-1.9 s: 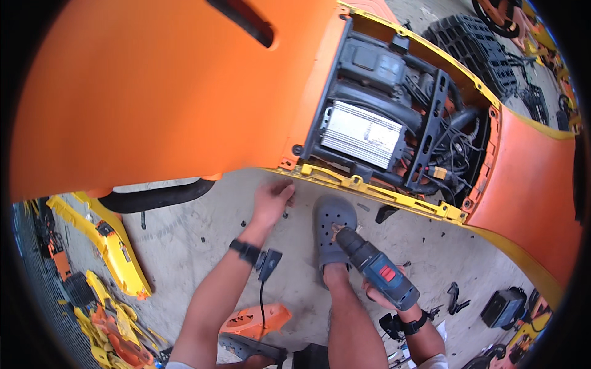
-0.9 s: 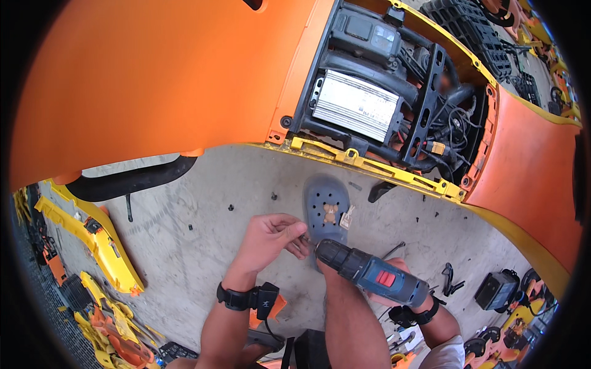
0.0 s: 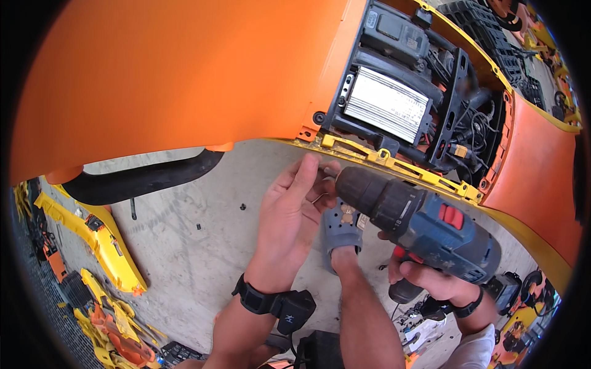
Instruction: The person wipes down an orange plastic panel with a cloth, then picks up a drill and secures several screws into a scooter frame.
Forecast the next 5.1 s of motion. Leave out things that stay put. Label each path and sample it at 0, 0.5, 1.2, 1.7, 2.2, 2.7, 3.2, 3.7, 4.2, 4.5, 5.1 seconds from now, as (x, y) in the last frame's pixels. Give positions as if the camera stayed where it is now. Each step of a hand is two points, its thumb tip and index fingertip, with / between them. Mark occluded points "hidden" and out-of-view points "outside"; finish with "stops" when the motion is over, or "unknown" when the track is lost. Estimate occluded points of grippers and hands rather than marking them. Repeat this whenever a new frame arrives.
blue and black cordless drill: (430, 228) (434, 197) (433, 142) (359, 92) (364, 86) (388, 94) (339, 119) (335, 104) hidden hidden hidden
small dark screw: (324, 173) (317, 140) hidden hidden hidden hidden hidden hidden hidden hidden hidden
left hand: (305, 161)/(323, 158) (308, 141)/(325, 139) (190, 325)/(193, 332) outside outside outside (276, 322)/(286, 314) (270, 320)/(279, 317) (197, 368)/(202, 365) outside unknown
right hand: (402, 271)/(390, 246) (411, 248)/(404, 187) (433, 167)/(425, 172) (349, 176)/(376, 143) (363, 171)/(380, 156) (381, 155)/(396, 157) (367, 179)/(387, 168) (366, 169)/(385, 157) unknown

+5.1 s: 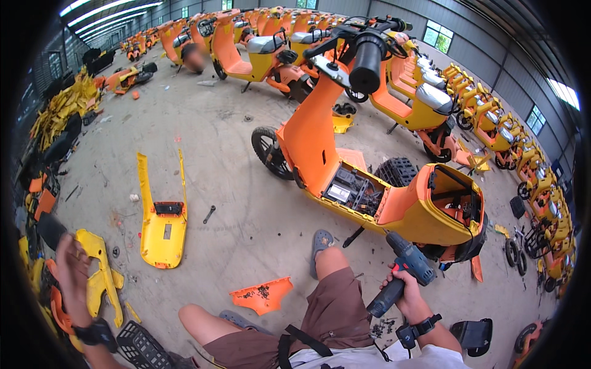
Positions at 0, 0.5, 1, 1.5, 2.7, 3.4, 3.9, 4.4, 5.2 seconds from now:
blue and black cordless drill: (410, 260) (390, 315) (375, 350) (367, 342) (374, 334) (375, 316) (380, 318) (379, 299) (373, 248)
left hand: (73, 239)/(76, 237) (127, 234)/(126, 233) (160, 227)/(161, 226) (155, 227)/(156, 227) (151, 270)/(148, 269) (216, 204)/(213, 203) (252, 306)/(249, 304) (263, 303)/(260, 296) (262, 298)/(258, 297)
right hand: (397, 273)/(392, 266) (387, 323)/(392, 321) (372, 359)/(376, 360) (366, 352)/(368, 350) (369, 344)/(373, 345) (375, 324)/(378, 324) (381, 325)/(384, 324) (380, 325)/(385, 324) (356, 255)/(354, 257)

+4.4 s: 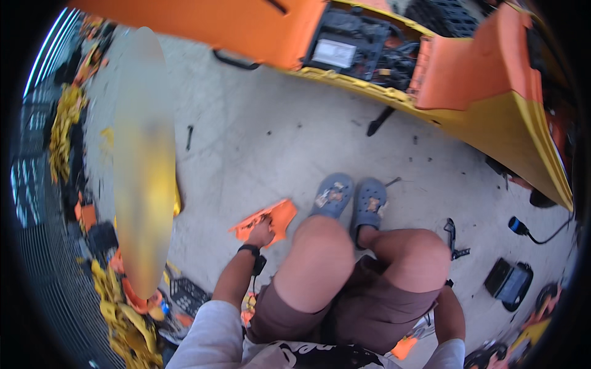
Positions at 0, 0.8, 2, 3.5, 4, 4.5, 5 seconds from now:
blue and black cordless drill: (417, 243) (394, 210) (411, 233) (418, 367) (404, 364) outside (438, 363)
small dark screw: hidden hidden hidden (402, 338) (387, 331) (391, 335) (422, 358)
left hand: (277, 228)/(274, 217) (277, 220)/(271, 219) (259, 223)/(264, 220) (391, 336)/(398, 335) (384, 327)/(392, 324) (391, 333)/(395, 327) (423, 362)/(427, 349)
right hand: (420, 258)/(429, 255) (351, 229)/(355, 219) (389, 238)/(392, 258) outside/(406, 365) (383, 368)/(397, 362) outside/(399, 367) outside/(409, 363)

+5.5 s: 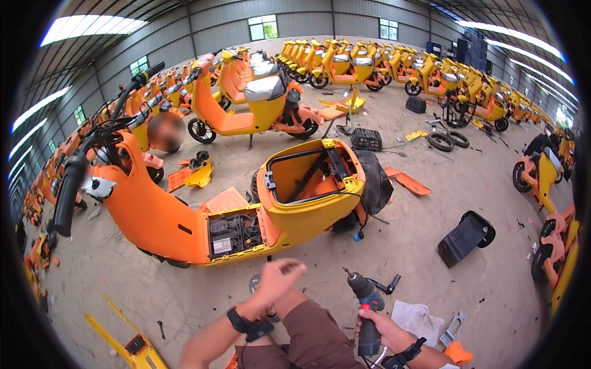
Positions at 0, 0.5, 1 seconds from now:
blue and black cordless drill: (368, 295) (369, 286) (350, 278)
small dark screw: (344, 268) (353, 268) (327, 263)
left hand: (303, 267)/(300, 263) (294, 199)/(284, 205) (269, 149)/(257, 160)
right hand: (360, 312)/(360, 317) (364, 295)/(363, 301) (339, 282)/(342, 284)

